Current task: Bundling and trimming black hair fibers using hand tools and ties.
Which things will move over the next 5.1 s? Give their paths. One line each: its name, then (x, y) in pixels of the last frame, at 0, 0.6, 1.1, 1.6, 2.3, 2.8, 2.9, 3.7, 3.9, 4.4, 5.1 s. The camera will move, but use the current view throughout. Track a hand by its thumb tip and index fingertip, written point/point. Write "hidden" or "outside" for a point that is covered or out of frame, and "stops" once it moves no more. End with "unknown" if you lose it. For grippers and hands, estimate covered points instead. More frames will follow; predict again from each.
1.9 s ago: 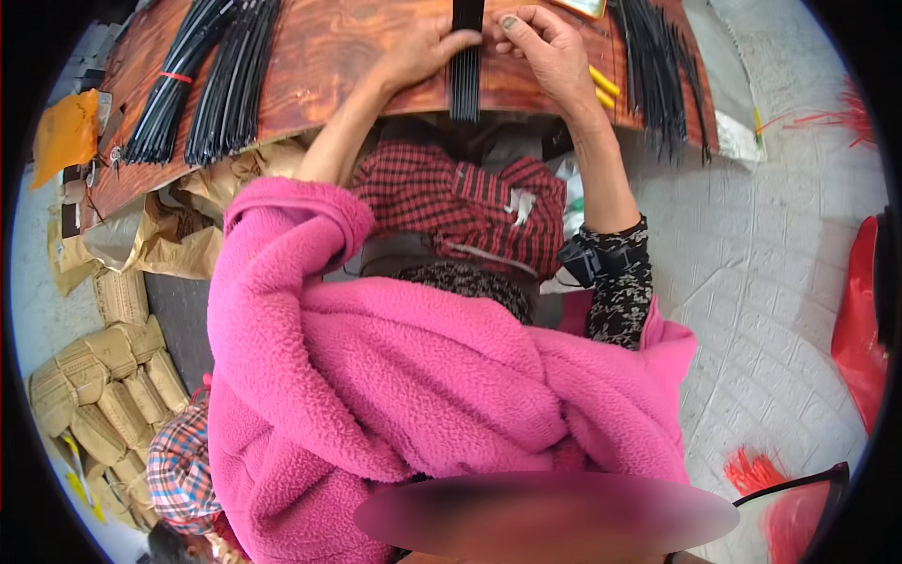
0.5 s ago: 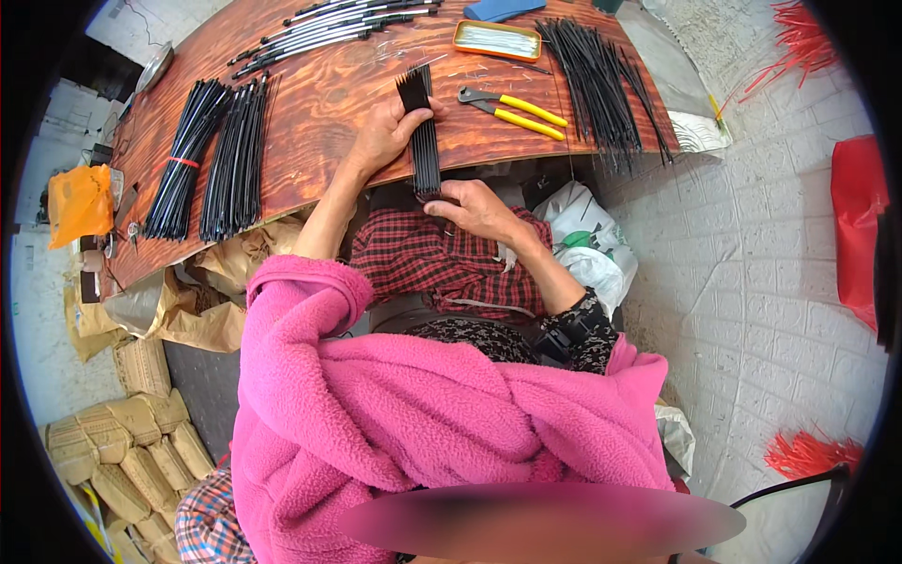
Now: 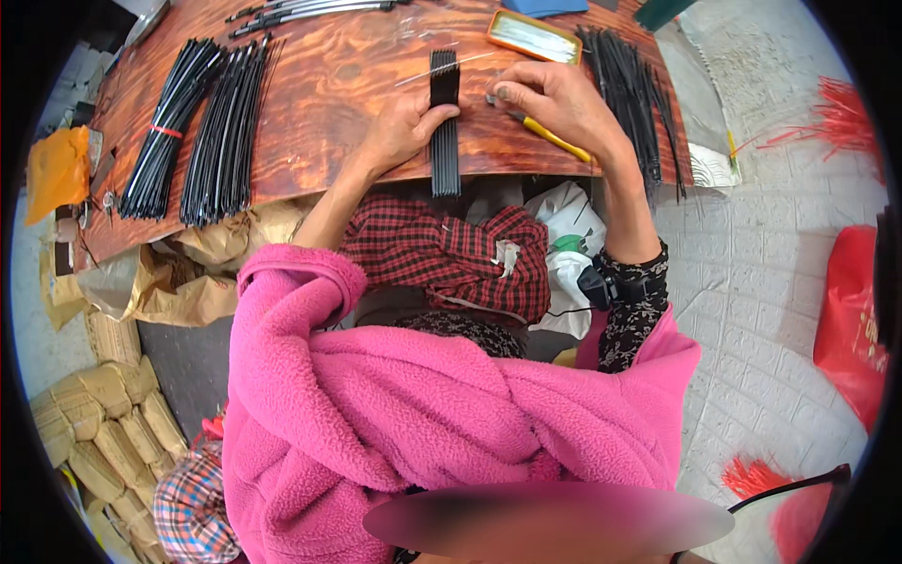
bundle of black umbrella ribs: (445, 124) (442, 131) (459, 139) (461, 147) (442, 216) (437, 230) (437, 231) (440, 227) (446, 230) (440, 228) (431, 224)
thin metal wire: (444, 68) hidden hidden (437, 73) (425, 210) (420, 308) (424, 316) (433, 323) (443, 328) (437, 324) (428, 318)
left hand: (447, 111)/(455, 105) (452, 98)/(462, 94) (462, 129)/(481, 126) (463, 176)/(489, 135) (456, 204)/(475, 181) (453, 235)/(468, 221) (452, 235)/(469, 225) (447, 235)/(462, 233) (454, 242)/(469, 239) unknown
right hand: (507, 92)/(504, 91) (437, 207)/(425, 200) (447, 216)/(426, 220) (454, 220)/(430, 222) (434, 272)/(424, 261) (452, 294)/(448, 273) (458, 282)/(452, 257) (488, 170)/(457, 138) (470, 121)/(439, 96) (551, 513)/(522, 502) (752, 405)/(765, 380)

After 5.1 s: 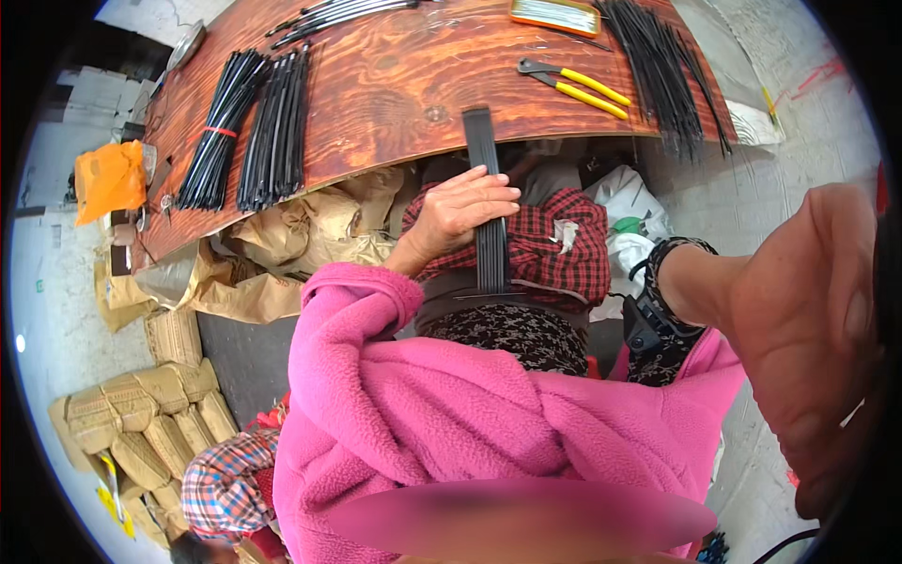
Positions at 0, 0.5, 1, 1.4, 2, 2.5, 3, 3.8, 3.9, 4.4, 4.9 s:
right hand: (835, 362)/(846, 326) (790, 406)/(794, 390) (591, 465)/(622, 560) (486, 391)/(514, 418) (549, 4)/(549, 3) (547, 5)/outside (534, 21)/(546, 23) (518, 105)/(508, 99) (514, 105)/(504, 99) (508, 104)/(500, 96) (505, 105)/(497, 100)

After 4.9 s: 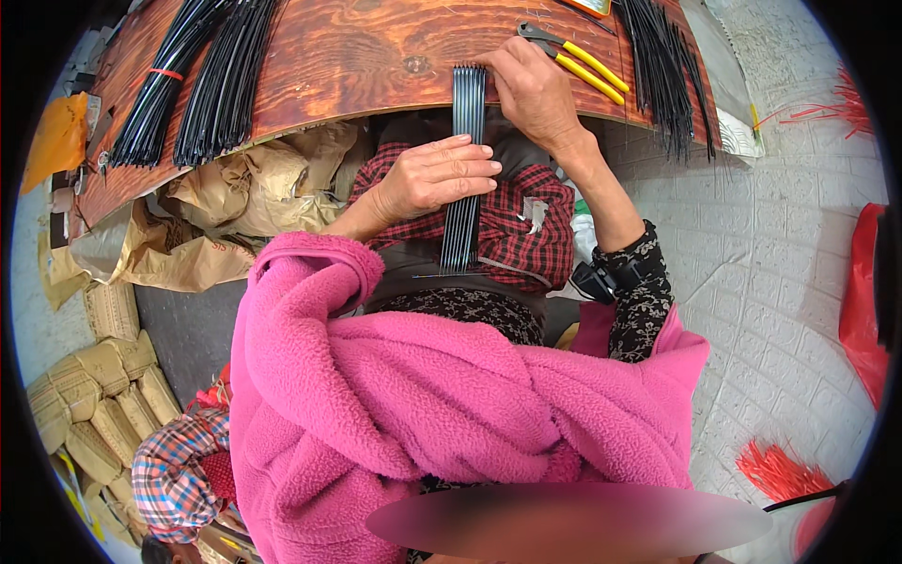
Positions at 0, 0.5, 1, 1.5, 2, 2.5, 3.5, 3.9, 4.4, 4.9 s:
bundle of black umbrella ribs: (467, 168) (466, 169) (465, 170) (465, 169) (467, 170) (458, 151) (474, 185) (471, 198) (468, 201) (510, 158)
thin metal wire: (454, 274) (452, 275) (450, 276) (447, 276) (448, 277) (446, 247) hidden hidden hidden hidden
thin metal wire: (482, 66) (481, 68) (478, 68) (478, 70) (476, 69) hidden hidden hidden (470, 127) hidden
right hand: (496, 66)/(488, 59) (503, 65)/(489, 59) (501, 67)/(485, 59) (501, 66)/(482, 61) (502, 67)/(478, 59) (540, 66)/(517, 41) (537, 99)/(438, 104) (510, 100)/(427, 131) (465, 152)/(438, 154) (496, 126)/(463, 152)

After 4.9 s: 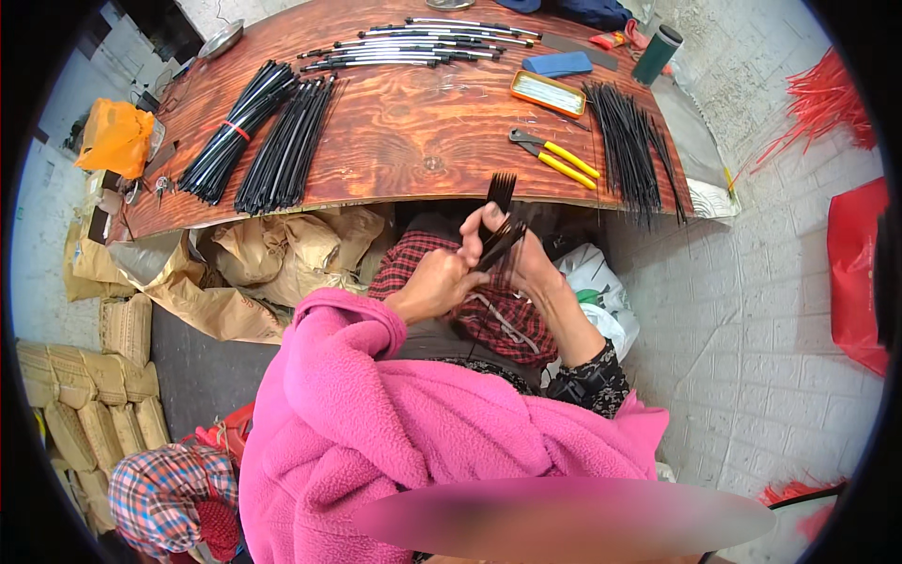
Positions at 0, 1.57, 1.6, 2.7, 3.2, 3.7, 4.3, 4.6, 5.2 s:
bundle of black umbrella ribs: (502, 240) (563, 221) (561, 223) (456, 243) (439, 235) (431, 240) (421, 248) (412, 248) (414, 241)
umbrella shaft with black cap: hidden hidden hidden (417, 187) (411, 179) (407, 185) stops
thin metal wire: hidden hidden hidden (451, 174) (432, 166) (424, 173) (417, 177) (414, 177) (422, 175)
left hand: (481, 280)/(469, 278) (418, 1)/outside outside (415, 185)/(416, 153) (408, 179)/(414, 149) (405, 193)/(410, 165) (400, 195)/(405, 165) (395, 193)/(398, 165) (396, 188)/(403, 163)
right hand: (487, 211)/(463, 232) (556, 177)/(529, 205) (554, 179)/(527, 208) (438, 214)/(424, 241) (425, 202)/(410, 232) (423, 204)/(405, 237) (419, 208)/(396, 244) (425, 201)/(397, 219) (411, 207)/(407, 226)

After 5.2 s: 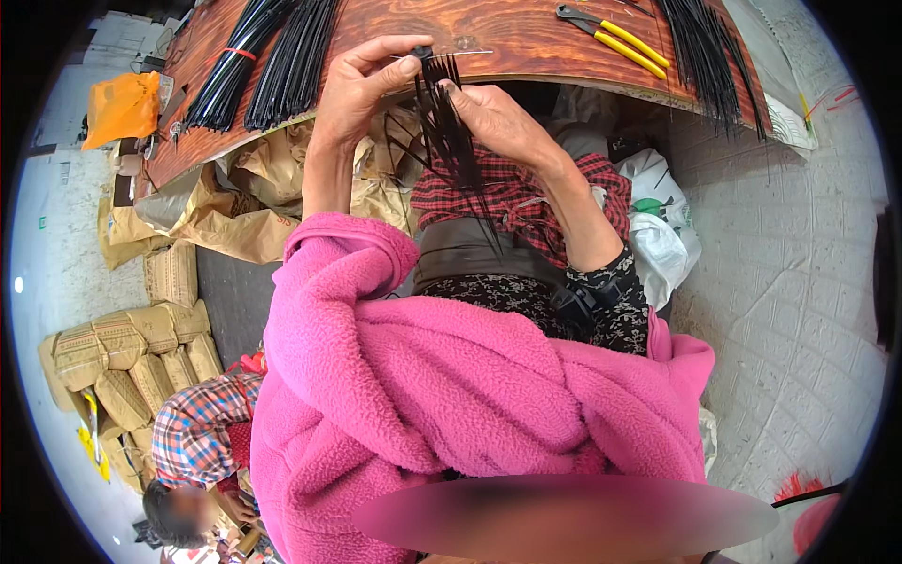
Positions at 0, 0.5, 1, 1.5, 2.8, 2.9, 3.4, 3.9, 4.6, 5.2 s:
bundle of black umbrella ribs: (448, 130) (459, 115) (464, 110) (451, 131) (452, 138) (452, 140) (446, 123) (442, 131) (439, 139) (423, 132)
umbrella shaft with black cap: (424, 63) (442, 52) (448, 49) (431, 77) (421, 97) (420, 101) (418, 69) (415, 77) (408, 84) (383, 78)
thin metal wire: (451, 54) (473, 42) (475, 38) hidden (443, 78) (442, 78) hidden hidden hidden (400, 60)
left hand: (418, 68)/(425, 41) (430, 47)/(435, 32) (432, 47)/(436, 24) (423, 73)/(424, 44) (399, 99)/(412, 84) (399, 103)/(414, 88) (409, 76)/(412, 48) (422, 89)/(419, 53) (420, 91)/(420, 63) (392, 80)/(385, 54)
right hand: (441, 91)/(442, 115) (461, 76)/(458, 91) (469, 70)/(461, 102) (450, 96)/(457, 115) (443, 121)/(438, 120) (446, 123)/(440, 122) (437, 95)/(440, 100) (433, 106)/(438, 110) (424, 113)/(431, 123) (422, 125)/(423, 95)

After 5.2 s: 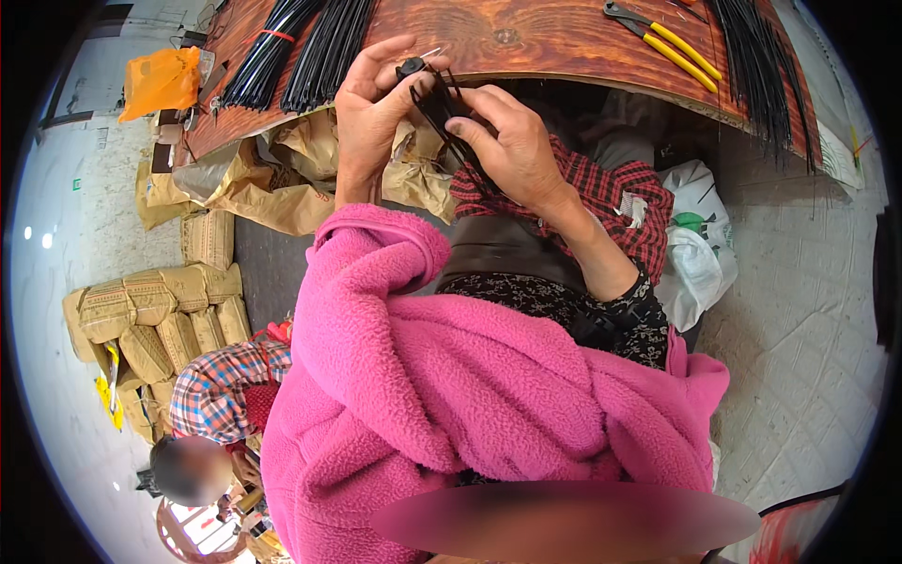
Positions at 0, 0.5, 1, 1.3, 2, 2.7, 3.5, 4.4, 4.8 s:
bundle of black umbrella ribs: (454, 130) (445, 128) (449, 130) (447, 131) (446, 129) (461, 129) (480, 135) (466, 143) (468, 147)
yellow-handled pliers: (667, 44) (667, 44) (667, 44) (667, 44) (667, 44) (667, 44) (667, 44) (575, 126) (585, 120)
umbrella shaft with black cap: (413, 72) (414, 80) (418, 77) (420, 82) (427, 75) (443, 73) (488, 84) (477, 93) (484, 100)
thin metal wire: (431, 54) (439, 66) (443, 69) (443, 68) (448, 64) (465, 65) (514, 88) hidden hidden
left hand: (422, 75)/(416, 46) (418, 90)/(415, 63) (421, 89)/(417, 54) (419, 93)/(422, 59) (410, 80)/(427, 41) (464, 84)/(465, 44) (504, 95)/(514, 53) (493, 112)/(513, 69) (497, 118)/(518, 82)
right hand: (453, 123)/(455, 92) (454, 120)/(450, 99) (457, 109)/(456, 95) (455, 112)/(457, 99) (453, 109)/(464, 101) (475, 116)/(485, 105) (582, 78)/(581, 68) (588, 153)/(593, 134) (608, 147)/(605, 120)

